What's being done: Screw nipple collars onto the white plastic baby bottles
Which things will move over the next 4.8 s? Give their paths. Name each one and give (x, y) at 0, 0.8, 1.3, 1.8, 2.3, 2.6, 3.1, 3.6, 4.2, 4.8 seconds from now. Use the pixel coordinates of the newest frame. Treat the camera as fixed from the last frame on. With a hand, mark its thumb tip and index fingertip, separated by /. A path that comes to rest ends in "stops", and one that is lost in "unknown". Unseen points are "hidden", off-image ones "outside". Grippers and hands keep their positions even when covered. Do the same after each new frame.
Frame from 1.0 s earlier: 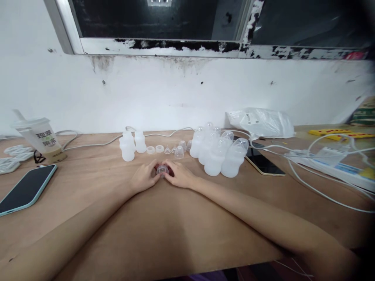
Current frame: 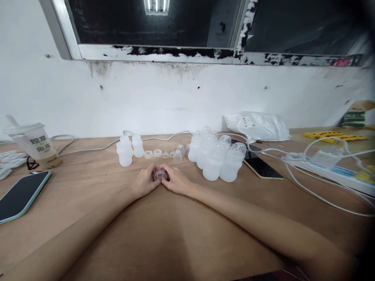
clear nipple collar with teat: (160, 174) (159, 173) (159, 172) (160, 173) (161, 174) (161, 175) (168, 168) (163, 166) (168, 162) (172, 168)
white plastic baby bottle: (125, 154) (125, 154) (125, 154) (125, 154) (125, 154) (125, 154) (125, 154) (127, 152) (154, 164) (156, 171)
left hand: (159, 178)/(159, 173) (158, 177)/(160, 173) (157, 176)/(158, 172) (158, 173)/(158, 172) (158, 172)/(157, 172) (158, 172)/(158, 172) (140, 159)/(131, 149) (133, 158)/(124, 155) (157, 171)/(153, 162) (157, 179)/(158, 163)
right hand: (163, 179)/(159, 172) (163, 178)/(159, 171) (163, 176)/(159, 170) (164, 174)/(159, 169) (163, 172)/(159, 171) (163, 172)/(158, 172) (165, 169)/(160, 161) (164, 166)/(162, 159) (168, 159)/(168, 158) (168, 175)/(165, 163)

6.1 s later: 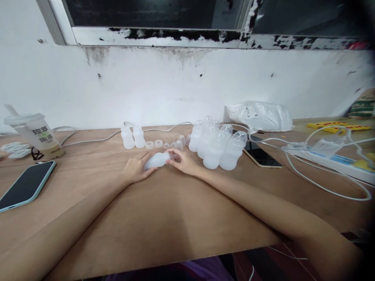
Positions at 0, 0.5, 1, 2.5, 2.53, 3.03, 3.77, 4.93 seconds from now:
clear nipple collar with teat: (168, 157) (169, 158) (166, 150) (160, 144) (160, 144) (162, 148) (169, 154) hidden
white plastic baby bottle: (156, 161) (157, 160) (156, 154) (149, 152) (149, 152) (152, 155) (156, 161) (187, 154)
clear dome bottle cap: (178, 145) (178, 145) hidden (169, 154) (170, 154) (172, 147) (173, 153) (189, 139)
left hand: (157, 167)/(157, 153) (157, 168)/(158, 153) (154, 161)/(153, 148) (152, 158)/(146, 148) (152, 158)/(146, 148) (154, 161)/(149, 149) (157, 168)/(153, 154) (161, 168)/(163, 159)
right hand: (167, 162)/(165, 155) (166, 159)/(169, 161) (166, 141)/(168, 151) (170, 155)/(169, 149) (171, 155)/(170, 149) (176, 151)/(175, 144) (171, 157)/(170, 147) (188, 144)/(187, 137)

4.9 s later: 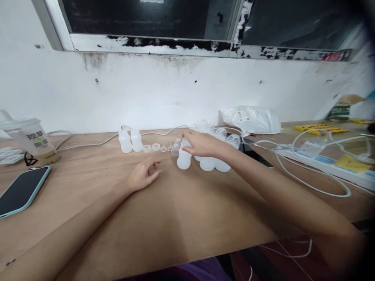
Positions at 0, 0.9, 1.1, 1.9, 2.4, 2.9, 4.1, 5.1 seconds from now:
white plastic baby bottle: (185, 156) (189, 148) stops
clear dome bottle cap: (186, 142) (191, 133) stops
white screw collar ring: (156, 147) (156, 147) (156, 147) (156, 147) (157, 148) (154, 161) (155, 160) (158, 164)
clear silicone nipple: (170, 148) (170, 148) (170, 148) (170, 148) (166, 158) (161, 168) (169, 156) (163, 161)
left hand: (160, 171)/(161, 162) (162, 180)/(166, 167) (161, 182)/(166, 167) (155, 166)/(159, 162) (157, 154)/(159, 148) (156, 166)/(156, 156) (155, 165)/(155, 154) (159, 169)/(161, 158)
right hand: (185, 147)/(185, 140) (161, 178)/(156, 157) (163, 183)/(159, 167) (164, 164)/(159, 157) (168, 139)/(166, 140) (164, 168)/(158, 162) (168, 158)/(165, 151) (161, 165)/(159, 158)

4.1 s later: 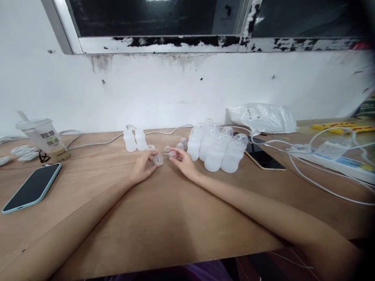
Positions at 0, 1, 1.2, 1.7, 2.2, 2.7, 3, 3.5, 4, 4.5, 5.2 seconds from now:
white screw collar ring: (158, 159) (160, 163) (163, 164) stops
clear silicone nipple: (173, 155) (166, 160) (166, 164) (164, 165) (163, 166) (163, 169) (164, 167) (164, 167) (164, 168) (165, 169) (164, 166)
left hand: (158, 164)/(159, 154) (162, 169)/(164, 158) (164, 171)/(166, 159) (160, 166)/(160, 164) (160, 166)/(160, 164) (161, 166)/(161, 166) (161, 169)/(160, 166) stops
right hand: (171, 157)/(169, 150) (165, 164)/(162, 158) (165, 165)/(164, 164) (165, 166)/(162, 163) (166, 165)/(161, 164) (166, 166)/(163, 167) (165, 168)/(163, 166) (165, 169)/(163, 165) (163, 171)/(163, 169) (168, 173)/(161, 167) (167, 170)/(159, 163)

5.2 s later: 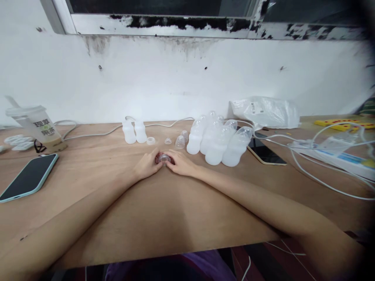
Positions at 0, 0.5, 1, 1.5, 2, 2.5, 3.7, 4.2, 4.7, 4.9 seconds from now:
white screw collar ring: (164, 158) (163, 158) (164, 157) (164, 159) (165, 161) (164, 161) (168, 151) (168, 153) (171, 146) (172, 144)
clear silicone nipple: (164, 158) (163, 159) (164, 159) (164, 161) (165, 162) (164, 162) (169, 148) (169, 152) (172, 147) (174, 144)
white plastic baby bottle: (141, 132) (141, 132) (141, 132) (141, 132) (141, 132) (141, 132) (141, 142) (155, 149) (154, 147) (158, 153)
left hand: (163, 162)/(161, 159) (163, 162)/(161, 159) (161, 158)/(162, 156) (161, 159)/(162, 158) (161, 159)/(161, 158) (161, 159)/(161, 158) (146, 144)/(146, 126) (160, 155)/(155, 146) (159, 154)/(155, 141) (159, 159)/(159, 144)
right hand: (167, 162)/(159, 156) (165, 162)/(160, 156) (166, 159)/(161, 155) (166, 158)/(161, 158) (166, 157)/(159, 156) (166, 157)/(160, 157) (167, 156)/(164, 146) (166, 157)/(169, 150) (171, 147)/(172, 144) (173, 146)/(176, 144)

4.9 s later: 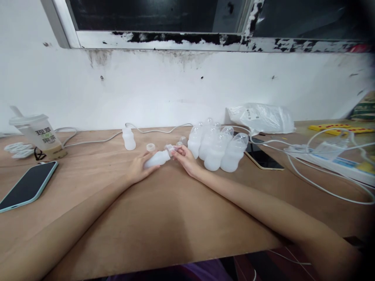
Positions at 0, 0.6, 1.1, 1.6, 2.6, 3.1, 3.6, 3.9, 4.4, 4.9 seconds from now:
white screw collar ring: (171, 151) (170, 157) (169, 157) (169, 157) (169, 159) (170, 159) (170, 160) (170, 159) (170, 159) (166, 153)
clear silicone nipple: (173, 151) (175, 156) (174, 157) (174, 157) (173, 159) (174, 159) (175, 159) (174, 157) (174, 155) (173, 152)
right hand: (172, 152)/(174, 150) (170, 164)/(165, 151) (170, 163)/(165, 150) (169, 163)/(165, 151) (170, 159)/(168, 159) (168, 164)/(167, 159) (168, 164)/(166, 156) (168, 157)/(169, 160) (167, 152)/(168, 162) (177, 149)/(172, 144)

